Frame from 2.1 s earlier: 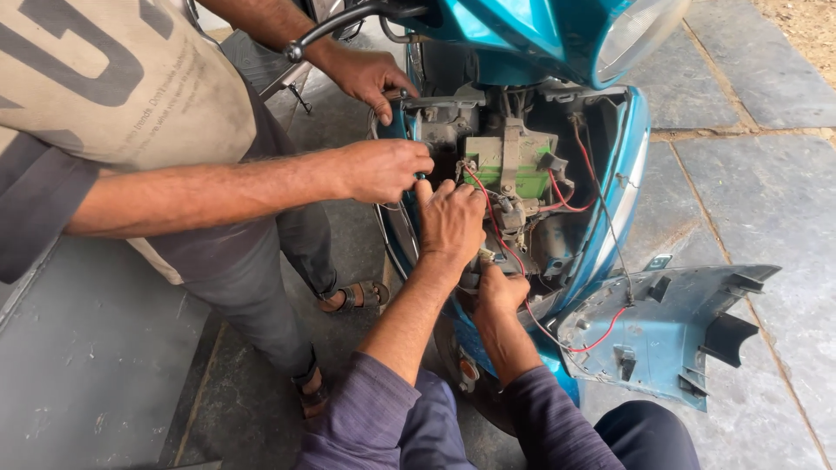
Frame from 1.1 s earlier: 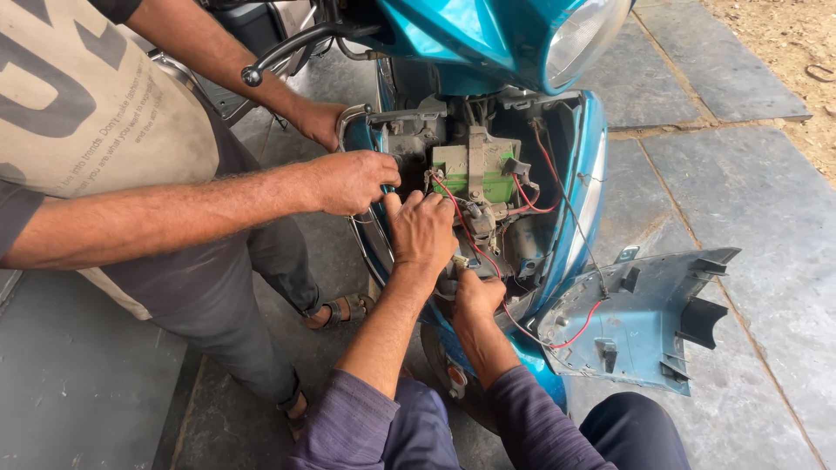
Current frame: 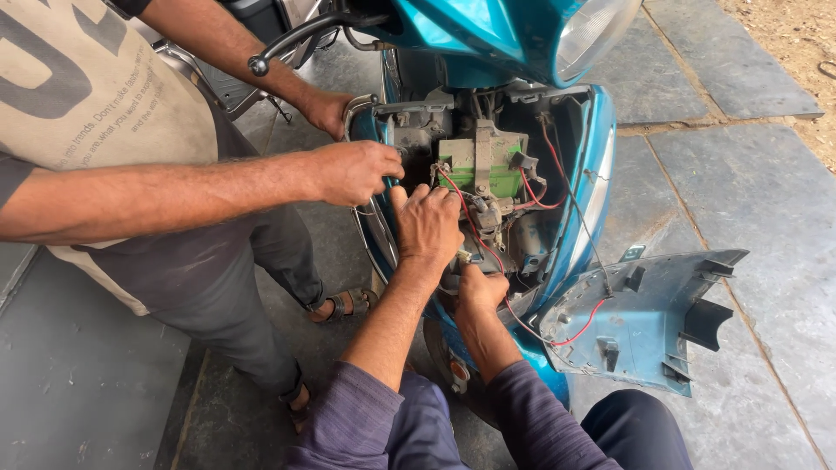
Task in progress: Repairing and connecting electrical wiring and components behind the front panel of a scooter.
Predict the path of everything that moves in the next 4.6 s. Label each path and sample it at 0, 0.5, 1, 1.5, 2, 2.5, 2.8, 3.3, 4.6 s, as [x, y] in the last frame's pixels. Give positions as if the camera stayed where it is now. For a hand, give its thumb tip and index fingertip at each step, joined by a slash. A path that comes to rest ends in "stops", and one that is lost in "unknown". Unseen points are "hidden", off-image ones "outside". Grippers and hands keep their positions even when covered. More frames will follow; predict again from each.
left hand: [447, 219]/[449, 214] [448, 217]/[450, 212] [447, 216]/[449, 213] [451, 219]/[451, 210] [449, 220]/[450, 208] [435, 304]/[437, 303] [446, 311]/[447, 313] [435, 310]/[442, 299] [435, 311]/[443, 300]

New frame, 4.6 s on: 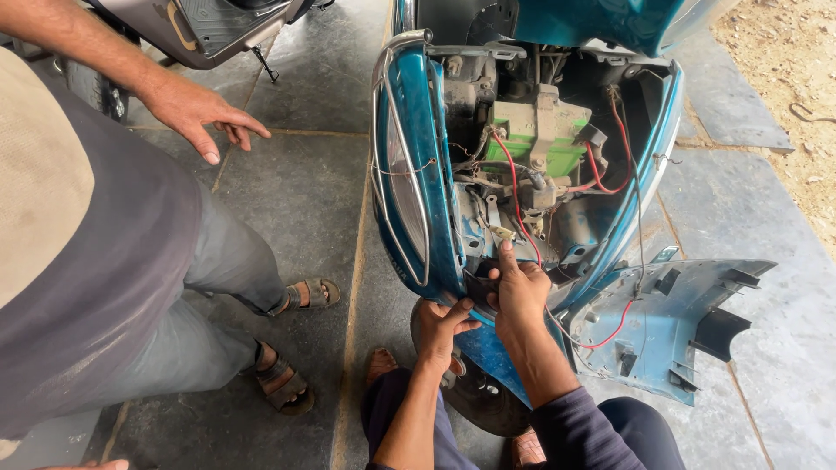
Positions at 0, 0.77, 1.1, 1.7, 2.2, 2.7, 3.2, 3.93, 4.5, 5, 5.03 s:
flat silver metal bracket: [495, 218] [517, 258] [501, 254] [491, 218] [504, 250] [546, 364] [536, 363] [519, 365] [512, 363] [515, 354] [516, 354]
left hand: [470, 300]/[469, 290] [470, 298]/[465, 287] [469, 299]/[463, 290] [470, 294]/[463, 286] [467, 294]/[463, 283] [474, 304]/[470, 324] [531, 362]/[533, 364] [529, 351]/[524, 360] [511, 343]/[515, 357] [531, 362]/[520, 348] [532, 363]/[520, 348]
right hand: [507, 241]/[501, 264] [527, 272]/[519, 273] [516, 270]/[509, 270] [502, 244]/[503, 242] [513, 264]/[518, 257] [563, 389]/[554, 371] [549, 384]/[546, 373] [525, 379]/[518, 383] [522, 380]/[515, 383] [529, 373]/[522, 378] [529, 373]/[523, 378]

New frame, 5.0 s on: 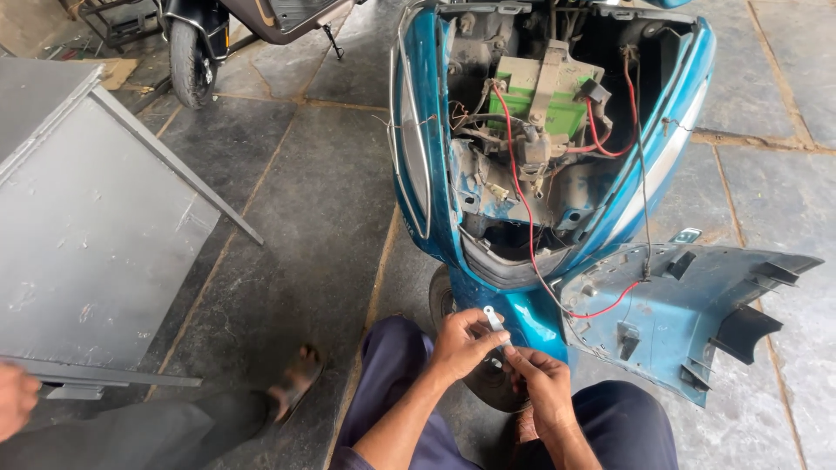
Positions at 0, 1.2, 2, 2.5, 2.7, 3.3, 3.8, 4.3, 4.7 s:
flat silver metal bracket: [498, 328] [485, 319] stops
left hand: [508, 336]/[502, 323] [490, 315]/[489, 303] stops
right hand: [510, 349]/[505, 355] [506, 370]/[497, 350] [501, 364]/[496, 351] stops

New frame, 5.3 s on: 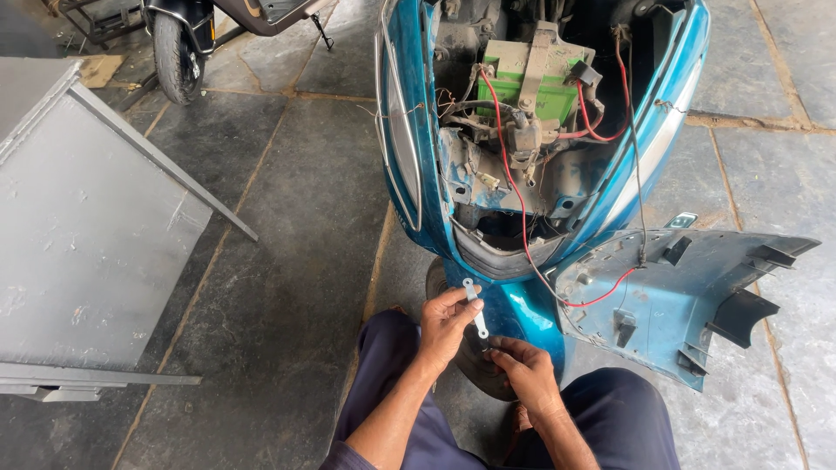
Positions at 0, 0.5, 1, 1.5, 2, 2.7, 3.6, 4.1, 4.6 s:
flat silver metal bracket: [475, 308] [476, 308] [467, 301] [464, 310] [463, 309] hidden hidden hidden [465, 327]
dark cloth rag: hidden hidden outside outside [348, 259] [520, 257] [507, 256] [503, 252] [488, 262]
left hand: [482, 303]/[482, 291] [480, 303]/[481, 289] [471, 297]/[470, 285] [454, 293]/[454, 289] [457, 296]/[464, 299] [450, 292]/[472, 291] [457, 304]/[465, 302] [463, 314]/[468, 304] [464, 300]/[470, 300]
right hand: [496, 354]/[493, 341] [497, 352]/[493, 340] [511, 342]/[512, 346] [342, 289]/[350, 241] [329, 282]/[340, 267] [445, 278]/[494, 230] [439, 270]/[496, 237] [441, 253]/[493, 228] [499, 281]/[504, 281]

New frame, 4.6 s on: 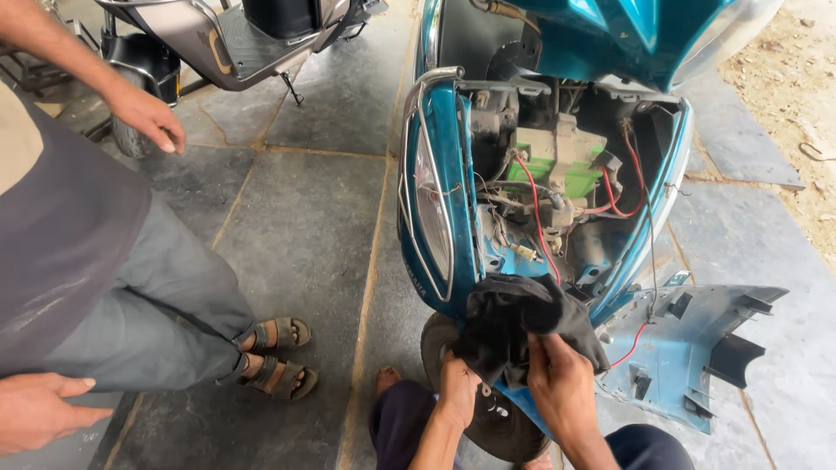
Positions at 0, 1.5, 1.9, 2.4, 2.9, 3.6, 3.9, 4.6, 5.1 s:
flat silver metal bracket: [485, 385] [482, 391] [482, 362] [479, 360] [498, 382] [537, 405] [528, 398] [504, 423] [507, 421]
dark cloth rag: [522, 326] [509, 327] [545, 394] [500, 429] [488, 449] [475, 468] stops
left hand: [481, 358]/[487, 358] [468, 341]/[487, 339] [482, 349]/[492, 348] [483, 344]/[489, 344] [505, 370]/[503, 364] [495, 338]/[476, 335] [509, 300]/[450, 309] [494, 321]/[488, 315] [493, 323]/[486, 320]
right hand: [529, 342]/[530, 341] [522, 343]/[530, 334] [583, 376]/[567, 371] [511, 451]/[533, 461] unknown

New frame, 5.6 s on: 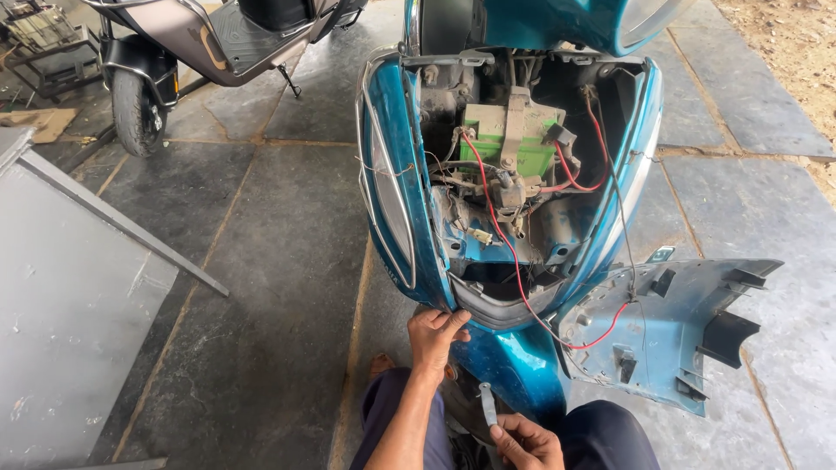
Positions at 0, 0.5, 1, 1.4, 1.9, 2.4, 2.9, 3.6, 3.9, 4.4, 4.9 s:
flat silver metal bracket: [490, 409] [501, 330] [498, 331] [502, 332] [495, 274] [477, 249] [477, 219] stops
left hand: [468, 311]/[464, 310] [465, 310]/[458, 311] [459, 309]/[452, 309] [465, 318]/[450, 304] [464, 318]/[450, 307] [454, 310]/[441, 300] [457, 311]/[444, 304] [460, 313]/[444, 307] [458, 312]/[436, 313] [457, 314]/[442, 307] [457, 313]/[443, 307]
right hand: [495, 428]/[489, 425] [504, 365]/[504, 351] [506, 344]/[504, 344] [507, 347]/[503, 341] [501, 296]/[507, 288] [478, 260]/[481, 254] [482, 248]/[483, 252] [479, 243]/[482, 251] [482, 240]/[482, 268] [477, 245]/[475, 273] [482, 243]/[472, 263]

